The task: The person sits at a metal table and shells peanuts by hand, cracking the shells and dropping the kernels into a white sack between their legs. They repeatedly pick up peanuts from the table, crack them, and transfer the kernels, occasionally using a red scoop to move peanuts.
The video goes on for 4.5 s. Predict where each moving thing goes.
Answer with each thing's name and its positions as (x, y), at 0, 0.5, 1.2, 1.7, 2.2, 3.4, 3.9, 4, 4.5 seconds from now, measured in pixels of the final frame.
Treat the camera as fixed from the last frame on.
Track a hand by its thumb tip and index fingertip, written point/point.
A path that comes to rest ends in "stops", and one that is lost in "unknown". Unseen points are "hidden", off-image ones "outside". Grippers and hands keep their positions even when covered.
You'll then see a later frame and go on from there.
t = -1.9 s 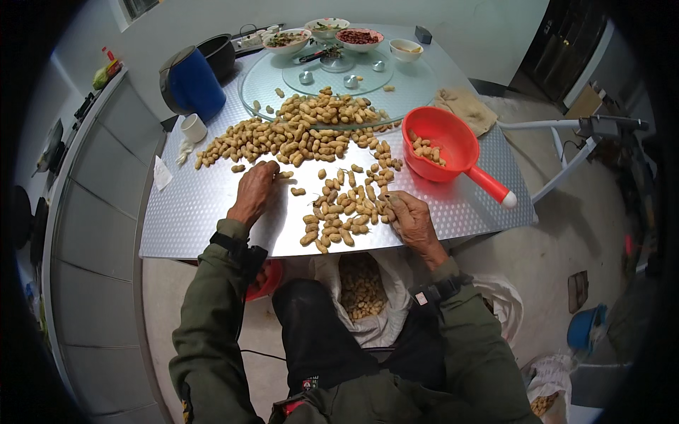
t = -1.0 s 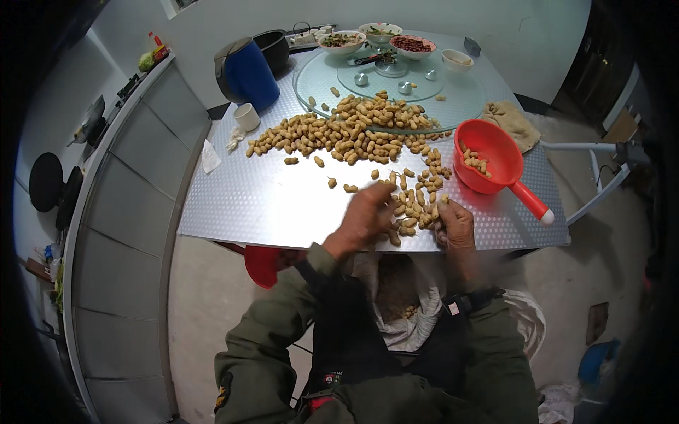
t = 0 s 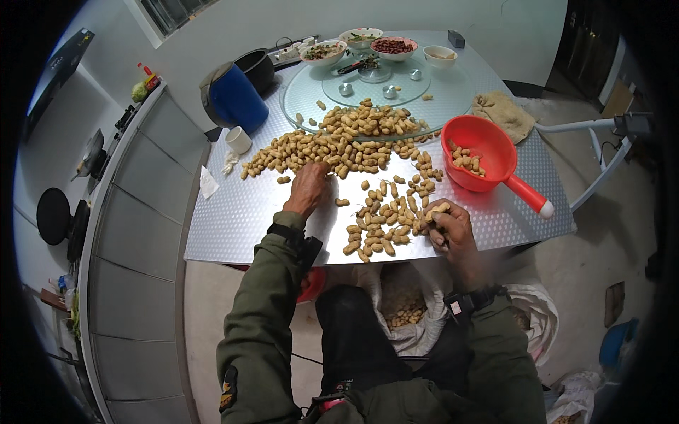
handful of peanuts: (436, 214) (436, 220) (442, 220) (442, 222) (442, 221) (443, 224) (497, 135) (485, 135) hidden
left hand: (324, 178)/(327, 173) (380, 184)/(387, 177) (334, 172)/(327, 159) (353, 187)/(349, 179) (353, 193)/(348, 181) (325, 221)/(322, 210) (328, 222)/(327, 211) stops
right hand: (436, 215)/(430, 213) (441, 197)/(425, 205) (445, 198)/(432, 209) (445, 198)/(431, 209) (445, 198)/(432, 208) (454, 196)/(428, 199) (486, 120)/(486, 127) (471, 126)/(476, 132) (413, 169)/(416, 162)

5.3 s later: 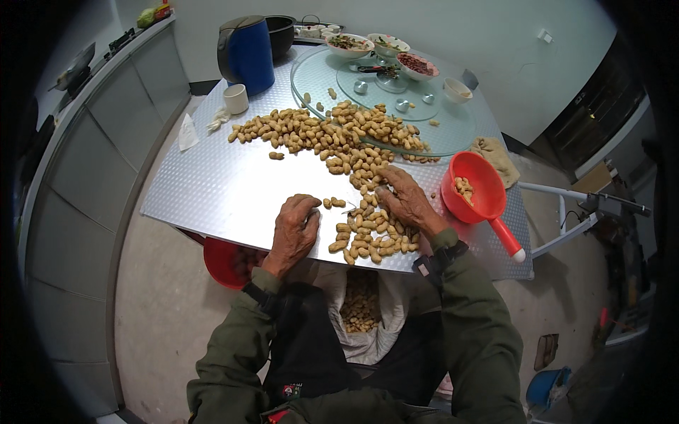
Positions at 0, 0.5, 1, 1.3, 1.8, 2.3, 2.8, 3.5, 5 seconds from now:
white woven sack: (364, 313) (364, 313) (364, 313) (364, 313) (364, 313) (364, 313) (349, 305) (353, 304) (347, 310)
left hand: (314, 215)/(317, 205) (315, 215)/(319, 204) (316, 209)/(318, 191) (307, 206)/(309, 195) (298, 215)/(300, 208) (342, 331)/(359, 317) (295, 311)/(290, 312) (330, 325)/(332, 316) (338, 302)/(338, 299)
right hand: (380, 192)/(382, 171) (390, 186)/(386, 171) (410, 212)/(409, 197) (411, 223)/(410, 206) (412, 221)/(410, 204) (415, 220)/(414, 204) (416, 222)/(414, 206) (411, 222)/(410, 208) (409, 220)/(409, 206)

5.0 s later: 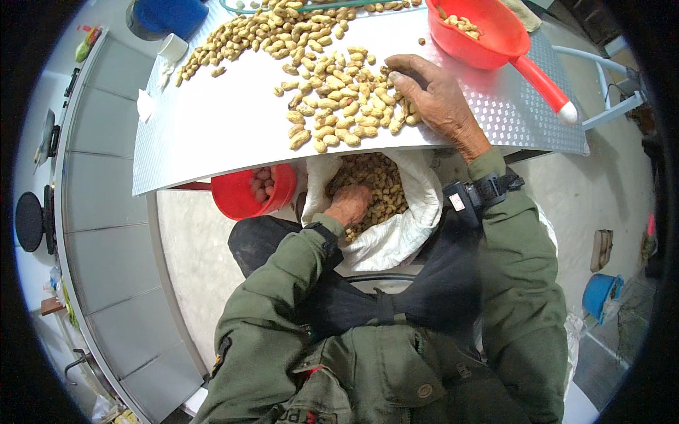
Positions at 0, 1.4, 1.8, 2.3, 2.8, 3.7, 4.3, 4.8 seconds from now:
small pile of peanuts: (345, 101) (345, 101) (345, 101) (354, 100) (353, 100) (347, 99) (364, 100) (311, 97)
left hand: (362, 202)/(362, 199) (326, 184)/(324, 170) (269, 127)/(263, 111) (296, 118)/(289, 95) (300, 110)/(292, 90) (310, 99)/(310, 86) (335, 80)/(341, 76) (403, 102)/(395, 87)
right hand: (393, 78)/(390, 63) (392, 177)/(384, 187) (428, 119)/(425, 120) (433, 104)/(438, 100) (420, 106)/(421, 103) (391, 72)/(393, 85) (411, 67)/(403, 78) (407, 65)/(388, 84)

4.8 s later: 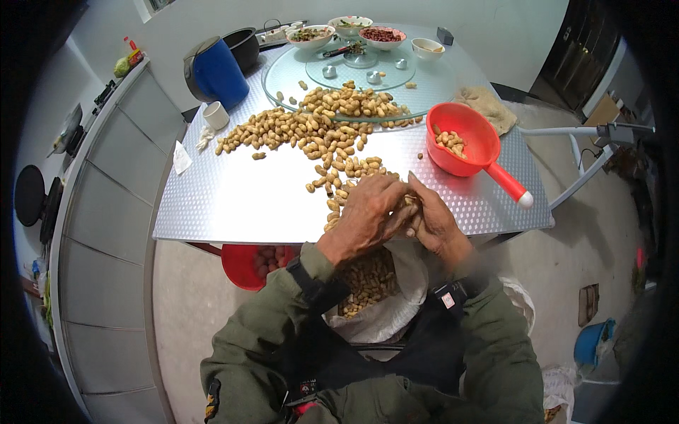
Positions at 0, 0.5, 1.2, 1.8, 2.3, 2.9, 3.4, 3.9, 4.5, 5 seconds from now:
handful of peanuts: (410, 201) hidden hidden hidden hidden (368, 161) (369, 169) (463, 120) hidden hidden
left hand: (405, 206)/(401, 195) (305, 189)/(304, 178) (310, 191)/(311, 182) stops
right hand: (410, 178)/(394, 191) (399, 160)/(397, 166) (381, 165)/(391, 161) (355, 170)/(360, 162) (353, 166)/(360, 160) (365, 145)/(363, 156) (373, 150)/(364, 160) (458, 106)/(454, 115) (370, 147)/(371, 142) (345, 167)/(344, 157)

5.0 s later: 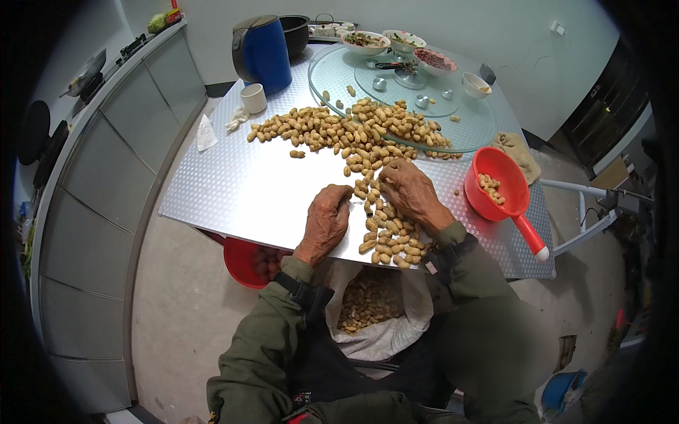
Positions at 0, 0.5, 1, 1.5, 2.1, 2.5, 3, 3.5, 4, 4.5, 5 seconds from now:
handful of peanuts: hidden hidden hidden hidden (360, 156) (371, 156) (373, 164) (438, 199) (451, 231) (439, 233) (438, 239)
left hand: (344, 202)/(349, 192) (338, 183)/(339, 169) (365, 163)/(357, 156) (366, 165)/(365, 150) (367, 150)/(370, 145) (374, 163)/(371, 155) (375, 171)/(372, 160) (428, 217)/(443, 202) (439, 249)/(465, 232) (426, 256)/(438, 242) (434, 244)/(445, 233)
right hand: (383, 187)/(384, 176) (447, 222)/(449, 210) (445, 232)/(448, 220) (447, 231)/(449, 221) (447, 230)/(449, 222) (447, 229)/(447, 224) (449, 229)/(448, 224) (465, 209)/(428, 201) (462, 218)/(439, 204) (464, 222)/(439, 205) (456, 222)/(435, 215)

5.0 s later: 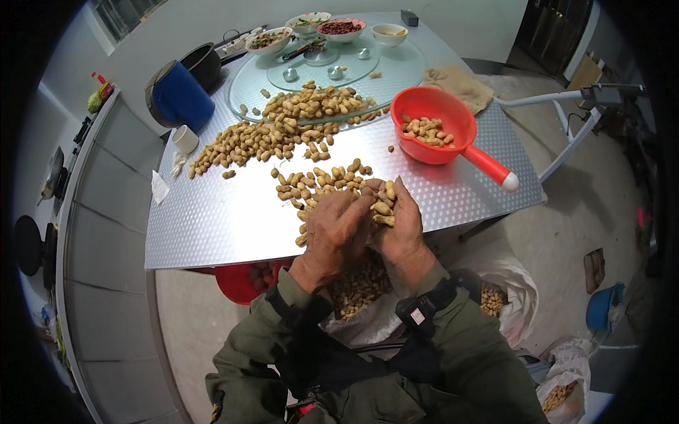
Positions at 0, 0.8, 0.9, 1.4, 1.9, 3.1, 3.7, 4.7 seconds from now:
handful of peanuts: (384, 205) (377, 210) (375, 214) (358, 221) (361, 229) (357, 241) (461, 151) hidden
left hand: (368, 214)/(372, 199) (348, 198)/(349, 194) (339, 196)/(345, 199) (341, 213)/(344, 207) (339, 226)/(342, 224) (337, 235)/(343, 234) (291, 230)/(293, 222) (273, 215)/(276, 207)
right hand: (399, 180)/(370, 182) (383, 181)/(363, 188) (379, 185)/(362, 189) (349, 208)/(346, 206) (345, 221)/(347, 223) (347, 235)/(345, 235) (442, 139)/(439, 140) (353, 238)/(356, 225)

